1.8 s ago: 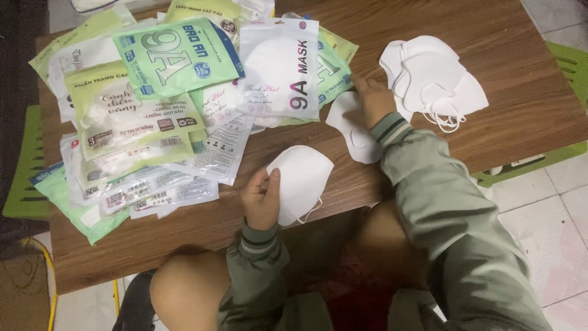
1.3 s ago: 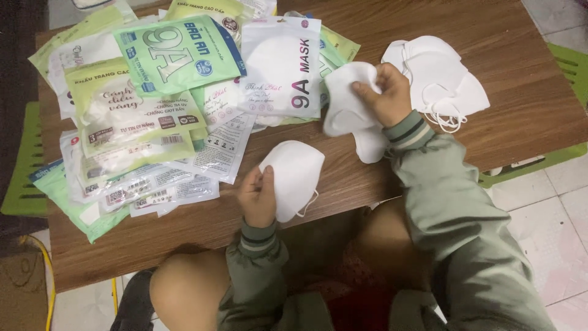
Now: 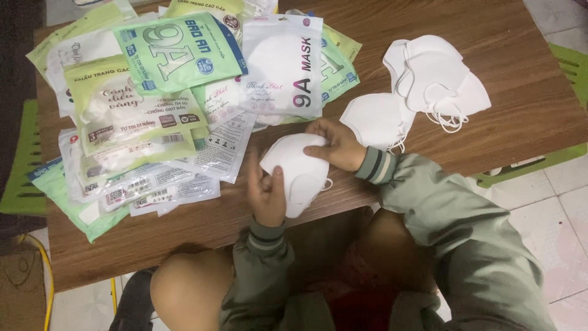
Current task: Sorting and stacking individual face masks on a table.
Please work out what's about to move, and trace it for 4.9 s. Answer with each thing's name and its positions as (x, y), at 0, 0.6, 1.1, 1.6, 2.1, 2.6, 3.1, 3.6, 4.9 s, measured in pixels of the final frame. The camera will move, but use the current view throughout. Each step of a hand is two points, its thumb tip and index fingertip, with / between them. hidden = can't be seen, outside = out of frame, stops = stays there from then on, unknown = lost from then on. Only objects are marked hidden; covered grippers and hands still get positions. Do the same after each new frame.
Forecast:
white face mask: (376, 120) (368, 121) (355, 134) (354, 137) (352, 137) (347, 148) (309, 178) (305, 178) hidden
white face mask: hidden hidden hidden hidden hidden hidden (370, 128) (354, 136) (312, 164)
left hand: (276, 167)/(253, 151) (280, 172)/(284, 161) (284, 172)/(287, 163) (285, 173)/(289, 163) (285, 173)/(288, 163) (281, 168)/(279, 159) (284, 175)/(290, 169) (288, 170)/(292, 166) (275, 166)/(287, 163)
right hand: (303, 148)/(305, 136) (352, 138)/(358, 120) (346, 135)/(343, 119) (345, 136)/(357, 100) (345, 134)/(356, 105) (347, 122)/(348, 118) (312, 151)/(312, 146) (349, 138)/(360, 106) (321, 136)/(320, 133)

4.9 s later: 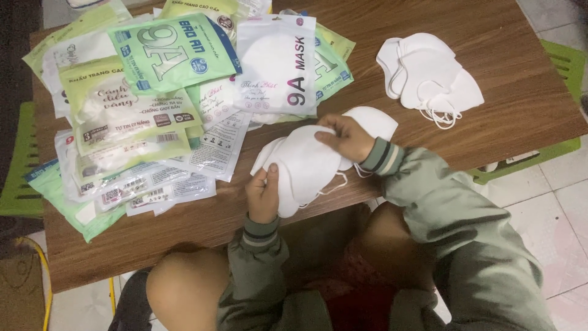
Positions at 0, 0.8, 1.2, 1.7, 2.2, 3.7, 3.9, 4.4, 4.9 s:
white face mask: (306, 162) (299, 174) (303, 175) (303, 176) (303, 176) hidden hidden hidden hidden
white face mask: (373, 124) (356, 137) (356, 135) (355, 134) (355, 131) (311, 180) (310, 180) (299, 173) (292, 170)
white face mask: hidden hidden hidden hidden hidden (352, 118) (352, 118) (341, 127) (349, 109)
left hand: (271, 165)/(282, 162) (273, 163)/(283, 162) (277, 163)/(285, 162) (280, 165)/(285, 163) (279, 165)/(285, 164) (281, 164)/(290, 163) (283, 165)/(288, 164) (273, 160)/(272, 155) (262, 164)/(261, 156)
right hand: (315, 134)/(314, 132) (346, 131)/(355, 105) (348, 131)/(360, 105) (347, 130)/(358, 104) (352, 118)/(356, 106) (303, 151)/(301, 147) (303, 143)/(303, 142) (344, 119)/(358, 97) (362, 99)/(368, 91)

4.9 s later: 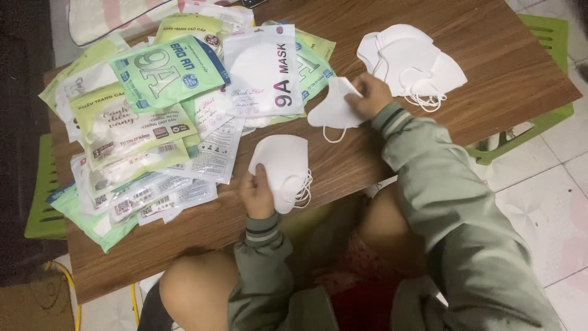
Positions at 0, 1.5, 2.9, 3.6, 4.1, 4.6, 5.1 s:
white face mask: (336, 106) (297, 164) (325, 152) hidden hidden hidden hidden
white face mask: (409, 65) (404, 59) (370, 77) (315, 136) (282, 138) (279, 135) (280, 132)
white face mask: hidden hidden hidden (394, 72) (394, 72) (396, 69) (380, 76)
left hand: (258, 166)/(257, 159) (280, 164)/(281, 155) (314, 149)/(314, 143) (300, 125)/(297, 124) (264, 134)/(265, 134) (254, 131)/(256, 128) (253, 126)/(258, 124)
right hand: (348, 95)/(353, 86) (404, 54)/(411, 44) (372, 65)/(371, 53) (323, 124)/(329, 119) (335, 101)/(335, 99) (392, 94)/(409, 81) (379, 78)/(405, 61)

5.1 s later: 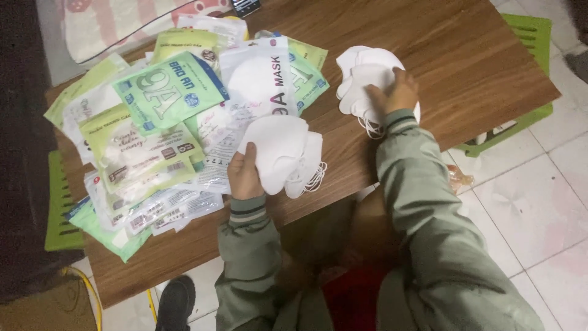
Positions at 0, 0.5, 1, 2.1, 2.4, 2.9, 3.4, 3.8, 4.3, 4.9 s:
white face mask: hidden hidden hidden hidden hidden hidden hidden hidden (334, 124) (322, 137)
white face mask: hidden hidden hidden hidden hidden (325, 133) (319, 125) (319, 119) (291, 167) (284, 165)
white face mask: (369, 88) (362, 87) (319, 95) (259, 154) (258, 156) (272, 161) (268, 159) (264, 160) hidden hidden
left hand: (250, 144)/(254, 141) (248, 147)/(256, 144) (249, 146)/(255, 143) (235, 150)/(237, 145) (244, 152)/(217, 136) (258, 154)/(261, 147) (257, 150)/(260, 147) (255, 150)/(260, 150) (267, 152)/(268, 152) (263, 153)/(269, 155)
right hand: (369, 87)/(394, 68) (362, 95)/(396, 66) (344, 87)/(349, 82) (292, 164)/(289, 140) (300, 162)/(302, 127) (338, 123)/(336, 108) (329, 101)/(328, 96) (337, 96)/(337, 90) (294, 140)/(293, 137) (319, 131)/(322, 101)

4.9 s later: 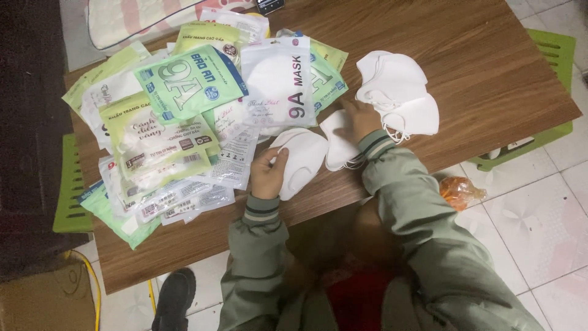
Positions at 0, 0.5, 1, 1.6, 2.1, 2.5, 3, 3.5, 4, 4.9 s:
white face mask: hidden hidden hidden hidden (353, 127) (353, 127) (340, 141) (341, 136) (341, 136) (311, 162)
white face mask: (341, 137) (341, 137) (340, 137) (352, 105) (311, 166) (309, 169) (304, 162) (306, 164) (307, 164) hidden
right hand: (338, 131)/(343, 101) (335, 134)/(345, 110) (338, 134)/(346, 120) (361, 94)/(365, 90) (310, 144)/(310, 140) (301, 149)/(302, 147) (333, 122)/(339, 110) (339, 136)/(348, 108) (347, 118)/(346, 111) (313, 148)/(315, 136)

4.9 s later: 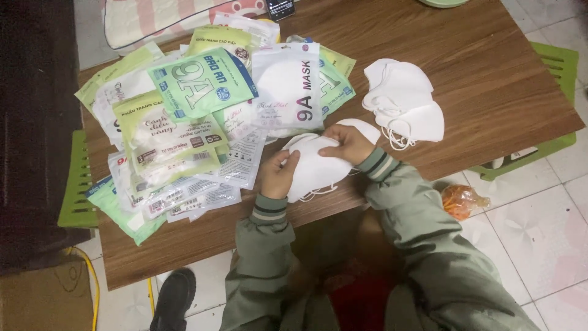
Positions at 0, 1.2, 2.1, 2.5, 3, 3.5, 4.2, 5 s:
white face mask: hidden hidden hidden hidden (362, 136) (346, 141) (349, 129) (321, 161)
white face mask: (362, 132) (345, 143) (352, 116) (339, 146) (316, 168) (316, 167) (316, 167) hidden
white face mask: (317, 165) (311, 165) (310, 164) (302, 162) hidden hidden hidden hidden
right hand: (319, 151)/(321, 140) (341, 139)/(351, 113) (376, 98)/(376, 93) (350, 115)/(351, 111) (318, 141)/(316, 137) (347, 136)/(352, 116) (362, 121)/(367, 112) (326, 143)/(326, 137)

